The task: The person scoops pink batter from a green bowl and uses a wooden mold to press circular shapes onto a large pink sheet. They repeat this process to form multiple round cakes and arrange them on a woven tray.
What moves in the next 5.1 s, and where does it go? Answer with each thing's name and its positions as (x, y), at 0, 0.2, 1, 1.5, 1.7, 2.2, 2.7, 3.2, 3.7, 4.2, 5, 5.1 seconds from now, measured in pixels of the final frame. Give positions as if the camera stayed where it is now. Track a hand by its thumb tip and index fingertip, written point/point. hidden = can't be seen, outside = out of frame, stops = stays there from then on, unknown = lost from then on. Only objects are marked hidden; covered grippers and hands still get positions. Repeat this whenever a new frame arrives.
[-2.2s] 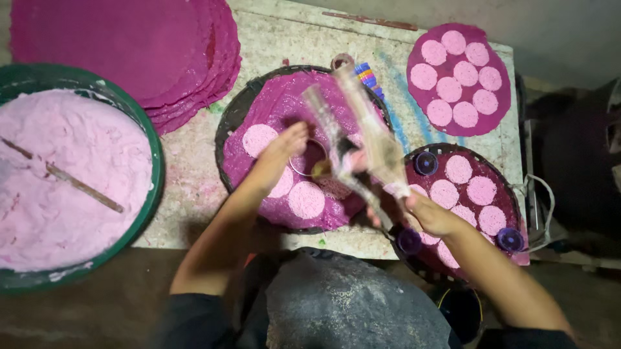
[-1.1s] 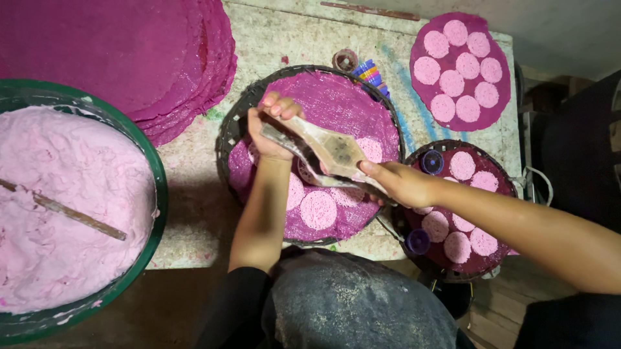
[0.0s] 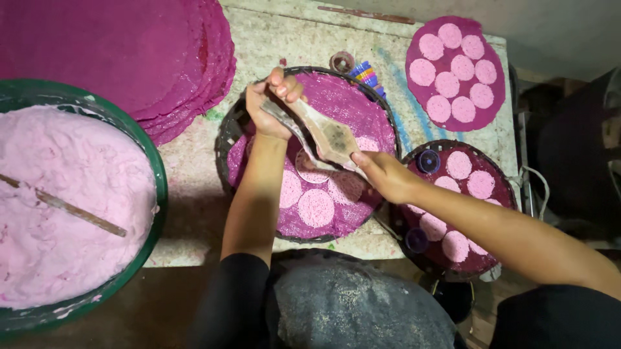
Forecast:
wooden dough press with brass nozzle: (325, 141) (328, 138) (413, 155) (427, 160) (426, 158) (397, 140) (305, 108) (308, 113) (293, 108) (308, 103) (354, 85) (383, 91)
thin white ring mold: (313, 166) (313, 166) (317, 163) (319, 162) (308, 129) (300, 131) stops
left hand: (261, 74)/(274, 75) (265, 71)/(281, 73) (324, 176)/(335, 165) (320, 186)/(319, 134) (315, 152)/(304, 99) (298, 136)/(289, 89) (206, 51)/(238, 65) (227, 64)/(247, 79) (210, 47)/(234, 64) (223, 43)/(248, 57) (286, 128)/(284, 96) (287, 132)/(295, 91)
right hand: (358, 152)/(357, 171) (357, 152)/(359, 166) (434, 199)/(397, 172) (446, 207)/(416, 175) (444, 206)/(414, 173) (420, 182)/(386, 165) (333, 108)/(342, 131) (334, 116)/(352, 135) (315, 111)/(328, 130) (328, 103)/(344, 127) (379, 98)/(363, 118) (407, 110)/(380, 128)

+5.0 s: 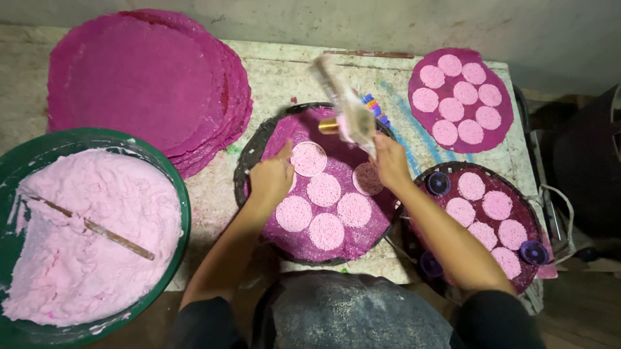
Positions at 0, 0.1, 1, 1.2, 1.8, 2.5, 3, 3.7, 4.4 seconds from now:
wooden dough press with brass nozzle: (351, 116) (378, 120) (444, 179) (387, 259) outside outside outside outside outside
wooden batter stick: (90, 225) (90, 225) (90, 225) (90, 225) (90, 225) (107, 222) (118, 172) (92, 179) hidden
left hand: (294, 157)/(292, 129) (295, 160)/(300, 125) (394, 200)/(422, 145) (386, 291)/(416, 243) (277, 338)/(290, 312) (20, 294)/(7, 282) outside outside (10, 271)/(14, 260)
right hand: (373, 126)/(362, 145) (400, 135)/(379, 153) (454, 217)/(446, 224) (441, 291)/(460, 252) outside/(347, 346) (72, 248)/(85, 222) (79, 200)/(68, 188) (62, 205)/(32, 194) (78, 212)/(60, 205)

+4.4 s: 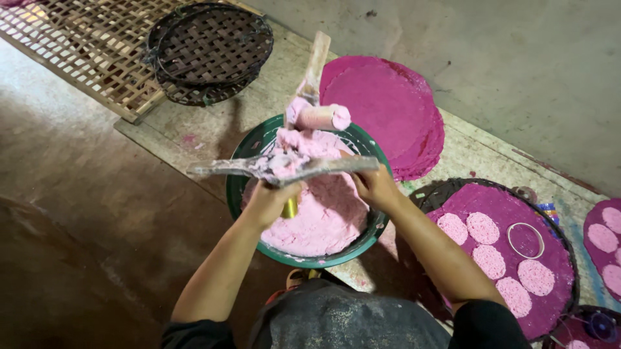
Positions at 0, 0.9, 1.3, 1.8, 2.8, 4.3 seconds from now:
wooden dough press with brass nozzle: (289, 155) (259, 168) (256, 151) (266, 148) (288, 171) (252, 129)
wooden batter stick: hidden (325, 181) (313, 200) (320, 198) hidden (304, 187)
left hand: (300, 184)/(301, 179) (275, 183)/(270, 168) (267, 152)/(252, 132) (276, 157)/(264, 130) (308, 177)/(289, 145) (266, 161)/(268, 157)
right hand: (347, 170)/(342, 160) (353, 192)/(347, 179) (335, 209)/(321, 190) (334, 204)/(322, 189) (329, 185)/(332, 182) (323, 189)/(315, 171)

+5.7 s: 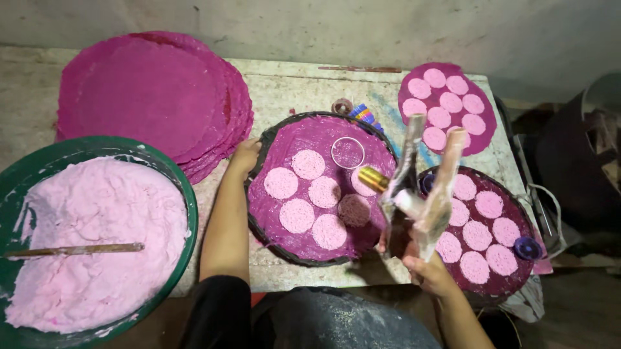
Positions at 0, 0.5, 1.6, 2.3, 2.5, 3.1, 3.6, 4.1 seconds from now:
wooden dough press with brass nozzle: (415, 199) (408, 188) (338, 193) (283, 172) (276, 175) (276, 164) (283, 164) (276, 168)
round woven tray lined with a pink sheet: (323, 188) (312, 200) stops
left hand: (267, 133)/(269, 129) (244, 215)/(223, 201) (269, 167)/(265, 143) (200, 136)/(218, 134) (199, 141)/(214, 139) (200, 117)/(217, 120) (215, 120)/(229, 121) (203, 116)/(238, 114)
right hand: (406, 257)/(404, 247) (398, 244)/(396, 229) (371, 224)/(341, 223) (313, 169)/(331, 204) (304, 175)/(325, 210) (301, 172)/(312, 188) (312, 169)/(323, 190) (300, 173)/(297, 180)

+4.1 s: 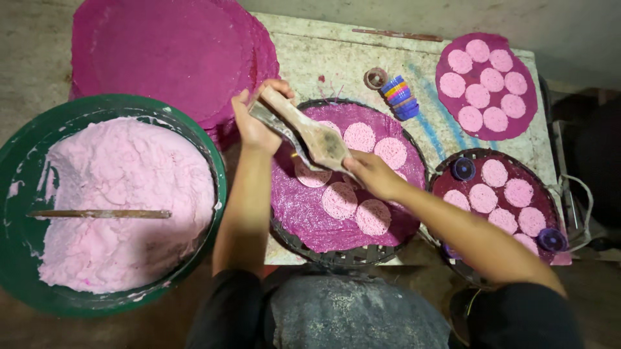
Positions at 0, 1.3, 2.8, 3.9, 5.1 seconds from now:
wooden dough press with brass nozzle: (315, 143) (366, 173) (311, 195) (404, 164) (378, 163)
thin white ring mold: (312, 170) (312, 170) (312, 170) (300, 202) (300, 207)
left hand: (243, 81)/(281, 81) (301, 195)/(282, 147) (243, 162)/(248, 174) (296, 218)/(294, 217) (285, 222)/(297, 200)
right hand: (341, 151)/(332, 157) (400, 198)/(382, 216) (336, 188)/(345, 203) (437, 203)/(402, 208) (402, 217)/(384, 208)

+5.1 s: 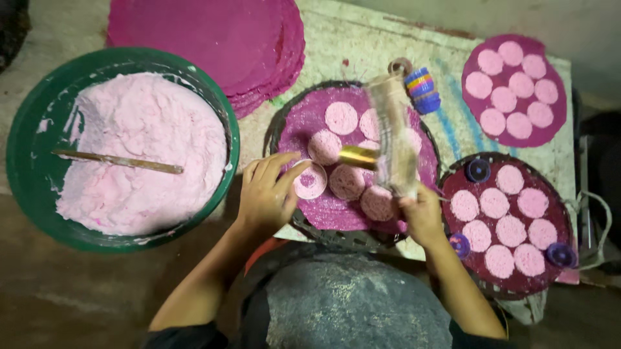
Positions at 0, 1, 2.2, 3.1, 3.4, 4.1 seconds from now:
wooden dough press with brass nozzle: (390, 143) (56, 259) outside (81, 159) (19, 150) (50, 125)
thin white ring mold: (308, 179) (297, 185) stops
wooden batter stick: (118, 161) (118, 161) (112, 171) (145, 142) (96, 128) (147, 168)
left hand: (291, 187)/(305, 167) (34, 287)/(53, 242) (19, 170)/(19, 174) (112, 166)/(92, 147) (57, 149)/(27, 136) (65, 137)/(31, 105)
right hand: (407, 198)/(391, 191) (174, 199)/(183, 174) (106, 183)/(108, 177) (105, 167)/(92, 155) (108, 147)/(75, 125) (157, 181)/(135, 161)

